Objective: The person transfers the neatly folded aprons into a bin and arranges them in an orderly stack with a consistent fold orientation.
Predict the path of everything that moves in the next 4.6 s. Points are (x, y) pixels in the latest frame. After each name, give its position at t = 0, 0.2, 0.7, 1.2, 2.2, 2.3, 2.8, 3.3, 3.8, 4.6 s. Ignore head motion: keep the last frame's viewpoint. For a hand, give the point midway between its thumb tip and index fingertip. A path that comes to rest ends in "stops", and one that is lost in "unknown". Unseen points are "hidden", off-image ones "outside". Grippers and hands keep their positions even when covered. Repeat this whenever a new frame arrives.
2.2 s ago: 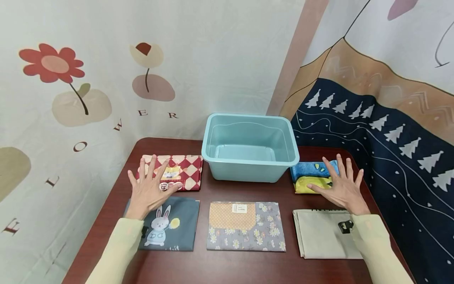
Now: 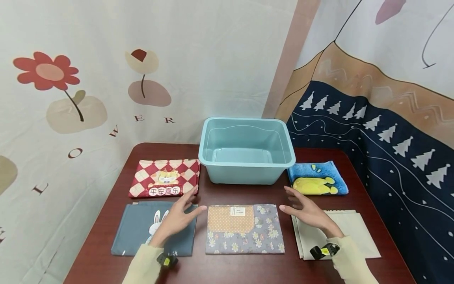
purple floral apron with orange pocket: (245, 228) (245, 228) (245, 228) (245, 228) (245, 228) (245, 228) (245, 228) (244, 225) (243, 221) (243, 212)
left hand: (194, 197) (197, 199) (201, 205) (204, 215) (206, 223) (206, 223) (206, 220) (203, 216) (203, 214) (200, 202)
right hand: (277, 197) (275, 200) (272, 205) (270, 212) (268, 216) (268, 216) (270, 218) (266, 218) (268, 212) (271, 202)

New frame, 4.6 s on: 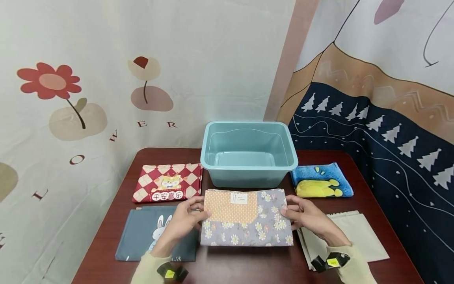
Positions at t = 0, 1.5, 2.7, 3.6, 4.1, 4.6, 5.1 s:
purple floral apron with orange pocket: (246, 216) (245, 184) (245, 153) (248, 139) (246, 160) stops
left hand: (203, 206) (200, 173) (203, 142) (208, 128) (205, 126) (205, 123) (210, 128)
right hand: (274, 206) (276, 171) (274, 142) (274, 129) (274, 129) (272, 130) (274, 134)

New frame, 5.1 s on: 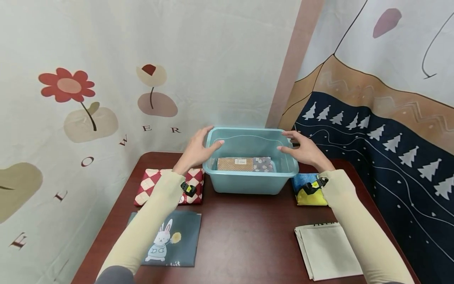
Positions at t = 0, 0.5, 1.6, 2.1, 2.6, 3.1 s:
left hand: (213, 133) (222, 148) (252, 183) (262, 197) (269, 209) (278, 219)
right hand: (275, 141) (283, 148) (319, 162) (331, 174) (340, 187) (353, 201)

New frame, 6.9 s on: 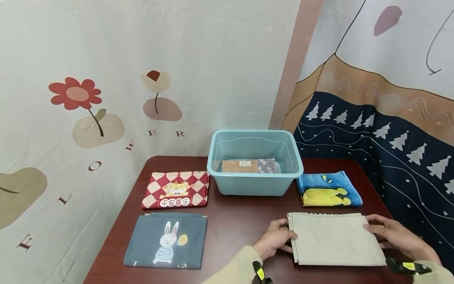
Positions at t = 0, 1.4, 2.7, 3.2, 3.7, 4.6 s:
beige folded apron: (334, 237) (326, 208) (290, 167) (276, 158) (264, 150) (251, 166)
left hand: (292, 232) (278, 199) (245, 158) (233, 148) (224, 142) (214, 137)
right hand: (357, 223) (354, 195) (319, 153) (304, 143) (290, 137) (282, 133)

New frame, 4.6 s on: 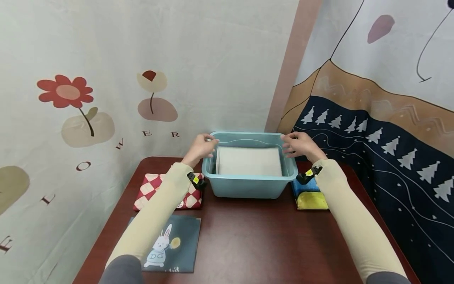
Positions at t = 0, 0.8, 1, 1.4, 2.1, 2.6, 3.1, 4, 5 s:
left hand: (210, 138) (205, 134) (203, 136) (195, 144) (170, 162) (149, 170) (129, 184) (115, 209) (124, 233)
right hand: (278, 136) (275, 140) (273, 142) (265, 148) (245, 163) (225, 174) (204, 193) (192, 216) (188, 242)

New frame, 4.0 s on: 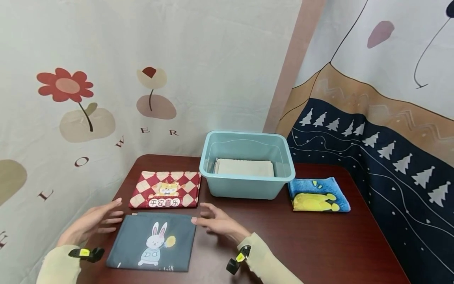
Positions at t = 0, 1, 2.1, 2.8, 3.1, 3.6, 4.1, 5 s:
blue-gray rabbit apron: (154, 241) (154, 241) (154, 242) (153, 236) (154, 230) (154, 224) (155, 217) (169, 198)
left hand: (112, 204) (120, 228) (122, 230) (120, 224) (119, 217) (119, 209) (118, 201) (128, 182)
right hand: (189, 213) (184, 239) (183, 239) (183, 228) (184, 221) (186, 212) (189, 205) (203, 186)

